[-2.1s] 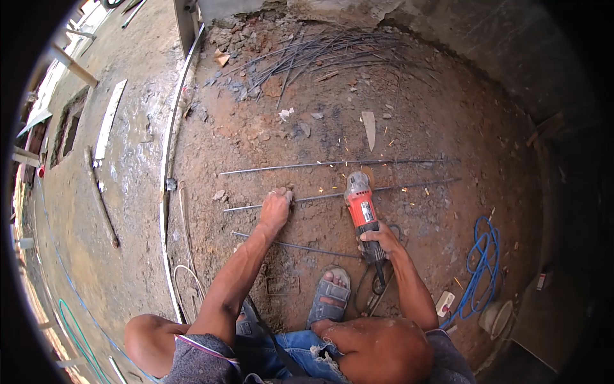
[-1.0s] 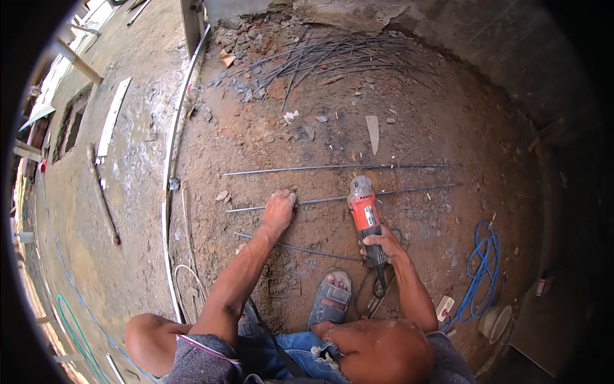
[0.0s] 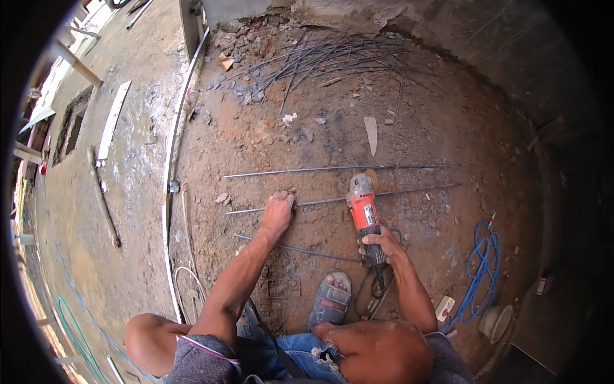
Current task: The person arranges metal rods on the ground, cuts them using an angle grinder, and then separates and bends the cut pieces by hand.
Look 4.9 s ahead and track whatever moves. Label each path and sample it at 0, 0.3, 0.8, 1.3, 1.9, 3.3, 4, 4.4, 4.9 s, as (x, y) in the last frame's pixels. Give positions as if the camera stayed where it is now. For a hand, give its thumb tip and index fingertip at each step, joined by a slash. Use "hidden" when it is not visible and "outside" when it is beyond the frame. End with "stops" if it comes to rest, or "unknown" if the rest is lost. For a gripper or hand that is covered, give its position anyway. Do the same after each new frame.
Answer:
red angle grinder: (366, 216) (372, 216) (399, 227) (448, 266) stops
long thin metal rod: (342, 199) (346, 198) (346, 198) (346, 198) (347, 198) (310, 175) (309, 160) (306, 150) (242, 126)
long thin metal rod: (341, 168) (341, 168) (341, 168) (341, 168) (341, 168) (330, 177) (330, 159) (329, 152) (351, 126)
small grey stone: (291, 199) (246, 255) stops
left hand: (291, 207)/(290, 203) (348, 198)/(367, 210) (357, 210)/(358, 210) (292, 208)/(289, 201) (296, 209)/(291, 205) (272, 176)/(259, 178) (271, 172)/(260, 177) (265, 169)/(256, 174) (224, 156)/(219, 164)
right hand: (365, 240)/(364, 233) (372, 245)/(364, 236) (386, 254)/(383, 242) (430, 273)/(446, 279) (422, 269)/(439, 279) (375, 178)/(387, 181) (373, 154)/(384, 155) (370, 142)/(382, 143) (376, 115)/(389, 123)

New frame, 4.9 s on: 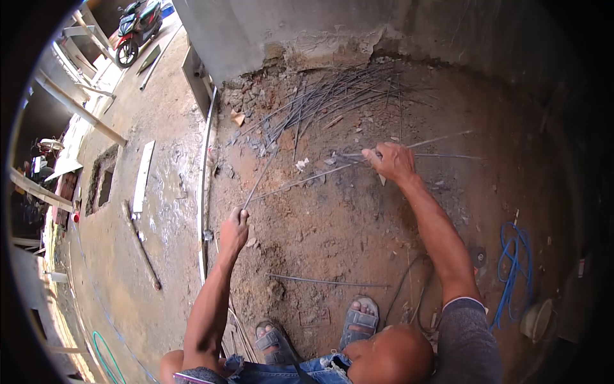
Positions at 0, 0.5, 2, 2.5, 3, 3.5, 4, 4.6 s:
long thin metal rod: (353, 163) (358, 220) (320, 236) (320, 231) (318, 217) (317, 216) (321, 220) (316, 222)
short cut metal rod: (422, 143) (381, 228) (371, 237) stops
left hand: (245, 207)/(243, 214) (268, 172)/(267, 170) (271, 242)/(267, 238) (273, 241)/(266, 241) (273, 225)/(263, 229) (275, 233)/(268, 237) (266, 238)/(259, 242) (253, 239)/(242, 240)
right hand: (367, 150)/(383, 154) (358, 241)/(371, 242) (357, 236)/(362, 232) (356, 226)/(363, 220) (355, 211)/(367, 206) (355, 207)/(365, 202) (351, 215)/(365, 209) (383, 216)/(393, 213)

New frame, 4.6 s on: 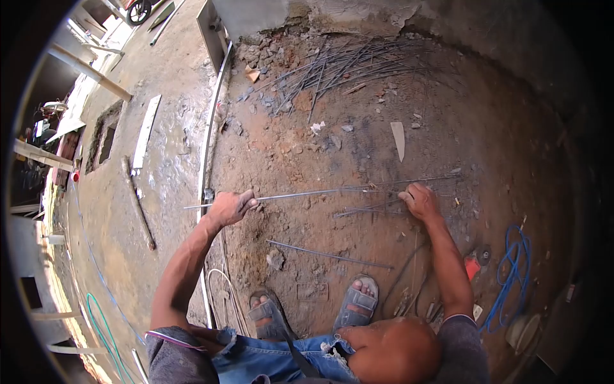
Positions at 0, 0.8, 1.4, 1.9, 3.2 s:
long thin metal rod: (328, 190) (328, 169) (383, 191) (387, 192) (402, 168)
short cut metal rod: (389, 212) (389, 212) (389, 212) (389, 212) (394, 190)
left hand: (257, 202)/(245, 202) (259, 190)/(251, 196) (252, 192)/(252, 193) (360, 118)/(363, 106) (347, 178)/(347, 178)
right hand: (400, 194)/(410, 193) (413, 181)/(419, 186) (389, 196)/(399, 200) (394, 196)/(398, 195) (381, 184)/(392, 187)

